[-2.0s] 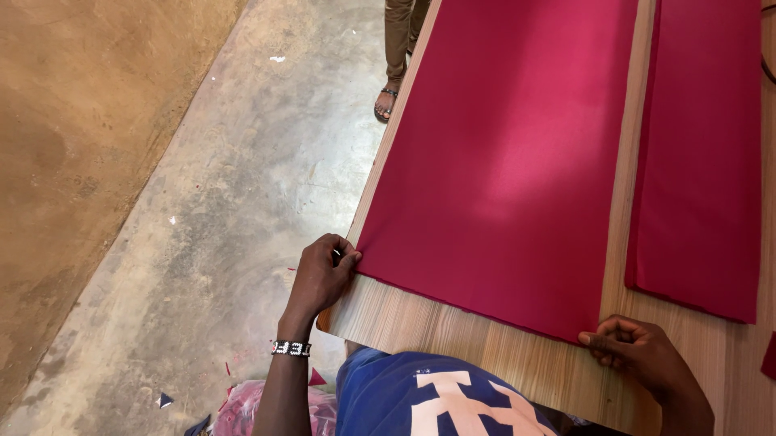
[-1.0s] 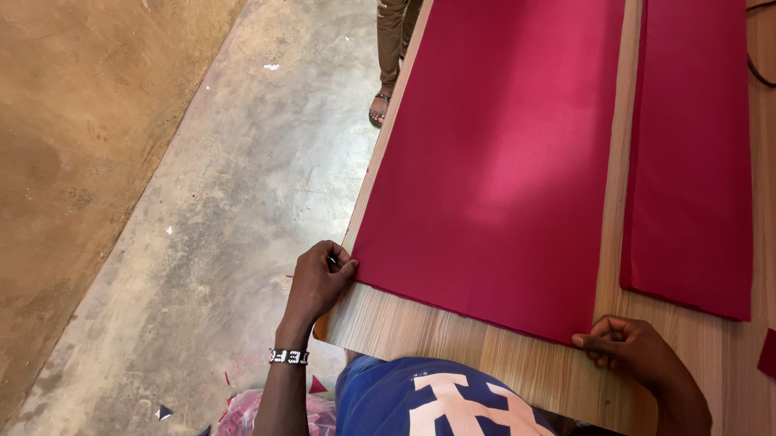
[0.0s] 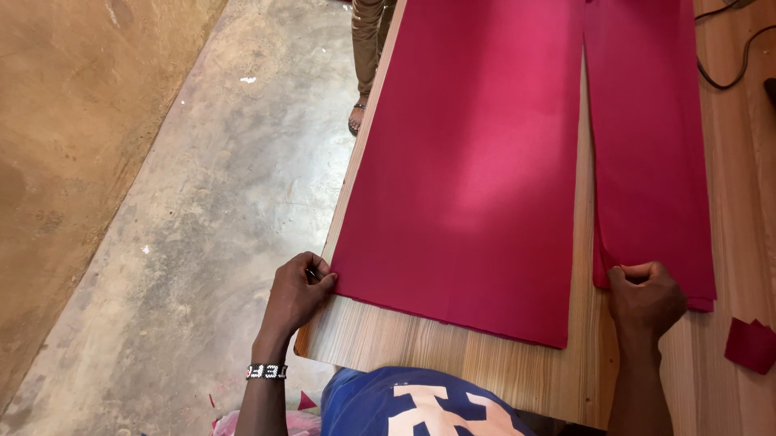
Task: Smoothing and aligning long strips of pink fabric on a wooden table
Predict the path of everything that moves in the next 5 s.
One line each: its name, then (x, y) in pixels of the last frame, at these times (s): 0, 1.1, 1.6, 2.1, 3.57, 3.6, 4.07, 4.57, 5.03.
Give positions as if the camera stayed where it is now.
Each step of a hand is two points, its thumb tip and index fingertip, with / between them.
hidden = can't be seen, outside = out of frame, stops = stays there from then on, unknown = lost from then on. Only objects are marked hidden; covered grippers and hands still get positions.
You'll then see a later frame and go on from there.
long pink fabric strip: (647, 148) (581, 101) (509, 125) (481, 152) (474, 173) (475, 173) (475, 170) (476, 164) (469, 178)
left hand: (332, 276)/(326, 278) (553, 265)/(535, 244) (482, 232)/(469, 235) (355, 236)/(353, 238) (340, 267)/(331, 272) (340, 267)/(331, 273) (336, 270)/(325, 281) stops
right hand: (619, 270)/(625, 278) (585, 261)/(604, 270) (535, 253)/(547, 262) (568, 288)/(580, 287) (562, 323)/(565, 326) (562, 323)/(564, 326) (563, 329)/(564, 335) (562, 326)/(564, 336) (565, 328)/(571, 340)

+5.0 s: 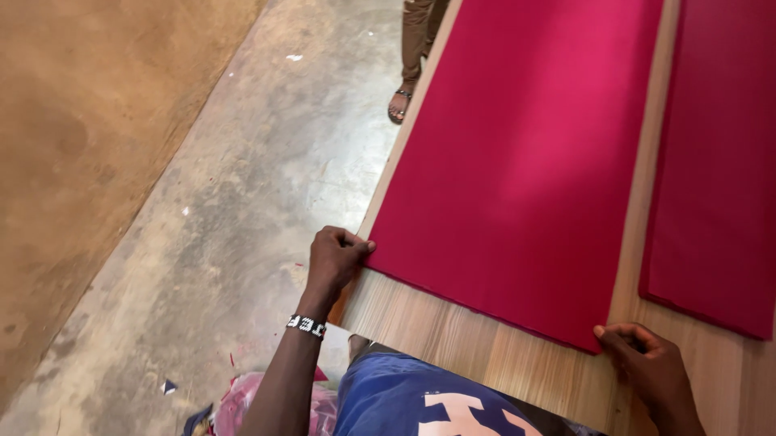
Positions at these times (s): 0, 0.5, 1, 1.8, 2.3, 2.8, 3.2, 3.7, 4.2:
long pink fabric strip: (521, 167) (493, 187) (498, 181) (548, 166) (543, 173) stops
long pink fabric strip: (718, 170) (718, 170) (718, 170) (718, 170) (737, 197) (723, 192) (681, 180) (644, 191) (596, 171)
left hand: (374, 243)/(366, 256) (384, 245)/(375, 248) (384, 244)/(369, 249) (375, 249)/(367, 253) (413, 210)/(400, 200) (518, 247)/(517, 200) (587, 293)/(607, 232) (566, 235)/(562, 177) (554, 192)/(540, 170)

